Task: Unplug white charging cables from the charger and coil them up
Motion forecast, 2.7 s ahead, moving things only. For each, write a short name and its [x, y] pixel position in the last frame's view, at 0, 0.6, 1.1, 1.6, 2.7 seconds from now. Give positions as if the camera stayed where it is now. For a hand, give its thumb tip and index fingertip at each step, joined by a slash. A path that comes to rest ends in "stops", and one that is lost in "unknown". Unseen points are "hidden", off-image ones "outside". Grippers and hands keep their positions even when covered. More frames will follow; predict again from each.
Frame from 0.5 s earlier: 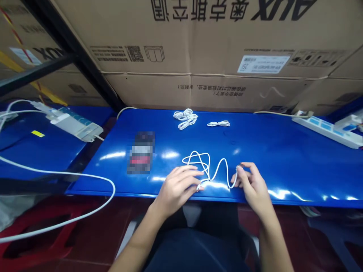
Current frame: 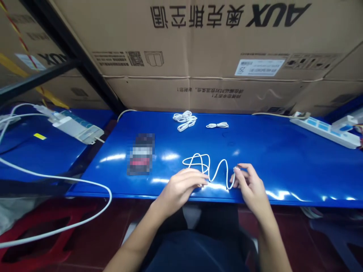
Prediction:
white charging cable: [209, 169] [212, 169] [206, 184] [206, 185] [190, 180]
left hand: [198, 183]/[209, 187] [193, 170]/[201, 175] [191, 173]/[196, 173] [189, 180]/[194, 178] [185, 171]/[188, 169]
right hand: [235, 170]/[235, 169] [234, 170]/[233, 168] [224, 173]/[225, 174] [215, 177]/[217, 179] [193, 174]/[196, 176]

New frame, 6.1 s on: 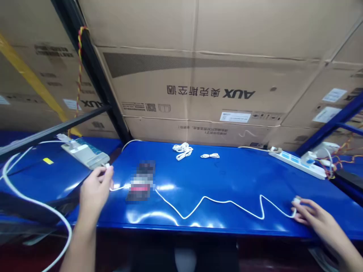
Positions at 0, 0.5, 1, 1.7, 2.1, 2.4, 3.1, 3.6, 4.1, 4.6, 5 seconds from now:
white charging cable: [203, 199] [204, 194] [203, 201] [197, 197] [195, 195] [195, 195] [188, 195] [187, 200] [180, 210] [186, 208] [183, 210]
left hand: [114, 167]/[113, 177] [192, 193]/[194, 193] [192, 198]/[195, 198] [196, 207]/[200, 211] [189, 203]/[192, 207] [186, 201]/[185, 203] [182, 203]/[179, 214] [182, 211]/[185, 222] [174, 205]/[182, 206] [180, 203]/[192, 195] [182, 208]/[182, 194]
right hand: [291, 204]/[295, 202] [222, 201]/[224, 198] [218, 209]/[208, 201] [217, 212]/[209, 200] [209, 206]/[200, 198] [204, 215]/[206, 205] [204, 193]/[197, 180] [192, 193]/[191, 185] [186, 206]/[179, 196] [186, 216]/[182, 197] [185, 219]/[181, 196]

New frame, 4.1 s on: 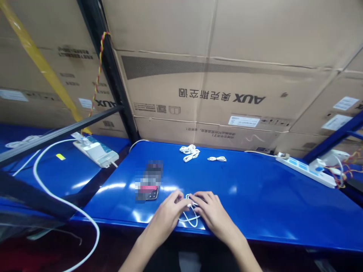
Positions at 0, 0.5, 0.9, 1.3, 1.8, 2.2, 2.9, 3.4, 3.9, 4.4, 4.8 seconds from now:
white charging cable: [191, 210] [196, 208] [193, 211] [194, 208] [198, 217] [201, 223] [208, 220] [215, 184] [218, 180] [217, 171] [217, 170]
left hand: [184, 205]/[192, 206] [191, 203]/[202, 195] [192, 209]/[192, 195] [195, 225]/[193, 202] [204, 230]/[196, 214] [204, 236]/[197, 220] [195, 221]/[203, 219] [217, 186]/[216, 184] [216, 181]/[220, 185] [217, 175]/[217, 184] [216, 174]/[216, 182]
right hand: [196, 206]/[189, 196] [196, 217]/[192, 197] [195, 219]/[191, 196] [199, 217]/[194, 200] [196, 222]/[196, 208] [201, 232]/[200, 213] [217, 220]/[209, 219] [222, 186]/[215, 183] [215, 174]/[217, 180] [233, 160]/[232, 161] [227, 170]/[228, 173]

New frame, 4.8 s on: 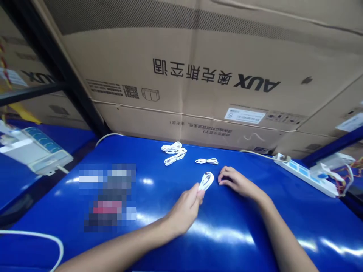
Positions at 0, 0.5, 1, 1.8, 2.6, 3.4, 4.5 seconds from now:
white charging cable: [205, 184] [212, 193] [199, 177] [200, 178] [197, 175] [194, 174] [190, 168]
left hand: [203, 191]/[203, 201] [203, 198]/[208, 202] [197, 183]/[200, 189] [198, 182]/[200, 192] [198, 179]/[197, 188] [197, 176]/[196, 186] [196, 172]/[193, 179]
right hand: [218, 182]/[218, 184] [204, 183]/[204, 185] [209, 179]/[205, 173] [204, 188]/[199, 187] [203, 187]/[203, 194] [203, 188]/[201, 189] [204, 183]/[201, 182]

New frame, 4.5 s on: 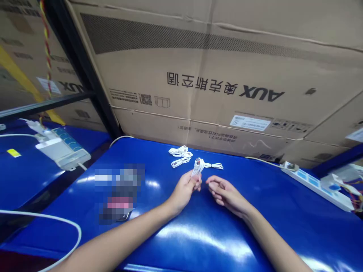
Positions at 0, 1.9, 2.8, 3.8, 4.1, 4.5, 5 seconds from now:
white charging cable: [197, 170] [206, 179] [204, 179] [206, 178] [210, 185] [211, 188] [211, 185]
left hand: [203, 174]/[200, 181] [210, 183]/[206, 193] [203, 184]/[204, 191] [204, 178]/[206, 188] [207, 183]/[207, 197] [207, 182]/[209, 195] [204, 183]/[202, 186]
right hand: [210, 186]/[207, 185] [212, 188]/[207, 196] [207, 185]/[203, 192] [204, 186]/[210, 183] [203, 194]/[199, 182] [207, 192]/[202, 194] [209, 188]/[203, 191]

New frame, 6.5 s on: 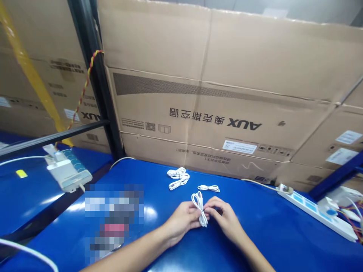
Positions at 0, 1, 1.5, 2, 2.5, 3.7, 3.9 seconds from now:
white charging cable: [200, 209] [200, 208] [194, 201] [194, 201] [193, 202] [197, 206] [197, 207]
left hand: [206, 211]/[205, 211] [207, 213]/[202, 210] [201, 203]/[196, 201] [202, 205]/[199, 200] [202, 202]/[199, 200] [204, 206]/[199, 205] [204, 208]/[198, 204]
right hand: [205, 206]/[203, 212] [205, 203]/[202, 205] [200, 209]/[196, 203] [202, 209]/[197, 205] [203, 208]/[197, 205] [201, 210]/[197, 205] [201, 211]/[198, 207]

